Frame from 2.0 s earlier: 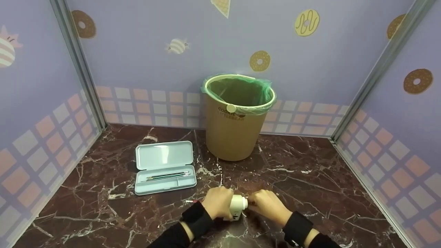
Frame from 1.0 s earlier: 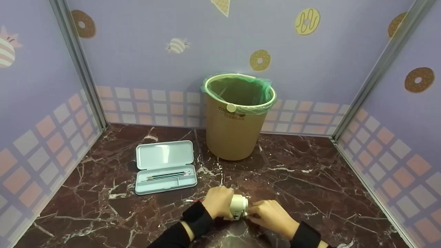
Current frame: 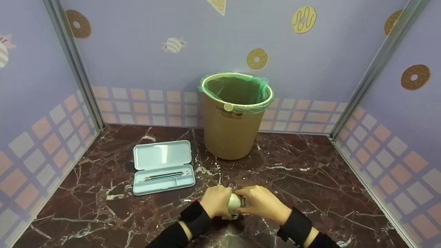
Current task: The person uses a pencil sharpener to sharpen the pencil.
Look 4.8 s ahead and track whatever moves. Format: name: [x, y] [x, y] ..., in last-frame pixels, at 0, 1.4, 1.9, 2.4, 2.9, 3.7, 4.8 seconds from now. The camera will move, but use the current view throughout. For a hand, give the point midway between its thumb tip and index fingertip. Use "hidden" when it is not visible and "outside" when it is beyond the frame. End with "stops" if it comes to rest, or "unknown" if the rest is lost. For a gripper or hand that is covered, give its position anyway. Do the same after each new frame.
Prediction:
red pencil: [193, 200] hidden [208, 200] stops
left hand: [225, 206] [217, 201] [194, 200] [195, 199] [195, 199] [193, 200] [191, 200]

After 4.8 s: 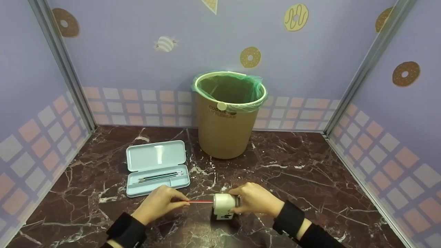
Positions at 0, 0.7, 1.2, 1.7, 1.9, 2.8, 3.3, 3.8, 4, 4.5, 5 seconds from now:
red pencil: [201, 202] [199, 202] [198, 202] [197, 203] [197, 202] [180, 198] [192, 188] [214, 171] [222, 164] [235, 156] [234, 157]
left hand: [186, 200] [183, 202] [183, 202] [182, 202] [182, 202] [163, 201] [177, 192] [199, 180] [209, 173] [221, 167] [221, 168]

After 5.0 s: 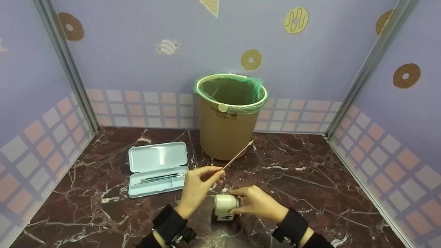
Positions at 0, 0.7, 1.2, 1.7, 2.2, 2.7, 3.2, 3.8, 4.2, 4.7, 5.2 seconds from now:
red pencil: [234, 158] [238, 162] [238, 163] [237, 162] [226, 172] [224, 178] [225, 176] [219, 178] [217, 182] [220, 180] [222, 180]
left hand: [222, 169] [224, 173] [224, 174] [222, 173] [219, 171] [220, 176] [217, 175] [208, 176] [200, 182] [159, 177] [138, 181]
right hand: [226, 199] [231, 164] [230, 164] [229, 166] [226, 174] [226, 177] [229, 175] [233, 177] [233, 179] [234, 180] [236, 180]

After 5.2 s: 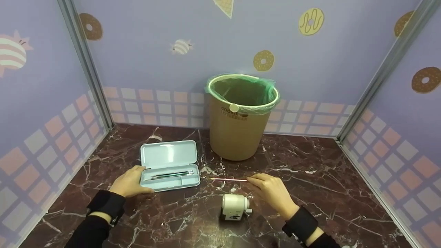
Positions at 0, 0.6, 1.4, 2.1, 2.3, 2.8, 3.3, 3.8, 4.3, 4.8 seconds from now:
red pencil: [232, 180] [230, 177] [212, 155] [180, 162] [173, 165] [170, 169] [169, 172] stops
right hand: [246, 180] [244, 177] [224, 154] [198, 155] [192, 157] [187, 162] [184, 164] stops

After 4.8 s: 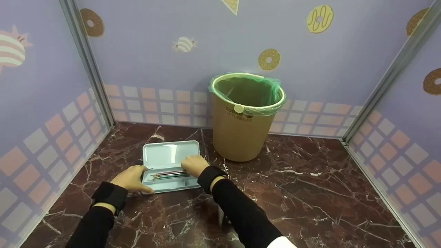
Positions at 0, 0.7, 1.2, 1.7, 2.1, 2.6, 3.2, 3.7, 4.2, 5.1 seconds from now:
white hand-crank pencil sharpener: [236, 213] [236, 213] [236, 213] [236, 213] [236, 213] [239, 214] [240, 214] [240, 214] [242, 203] [242, 192]
left hand: [149, 179] [149, 179] [149, 179] [149, 179] [149, 179] [150, 179] [151, 181] [151, 179] [196, 180] [233, 191]
right hand: [187, 165] [191, 164] [199, 164] [218, 182] [230, 201] [235, 207] [235, 208] [235, 206] [240, 194] [243, 184]

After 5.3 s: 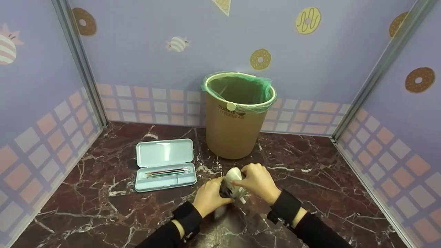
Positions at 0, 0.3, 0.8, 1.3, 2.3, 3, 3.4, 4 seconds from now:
white hand-crank pencil sharpener: [233, 184] [233, 185] [234, 186] [234, 188] [232, 208] [234, 210] [236, 203] [232, 204]
left hand: [227, 186] [230, 186] [230, 187] [227, 188] [225, 208] [226, 209] [226, 201] [231, 204]
right hand: [236, 179] [236, 179] [237, 180] [236, 180] [233, 196] [236, 202] [238, 197] [238, 201]

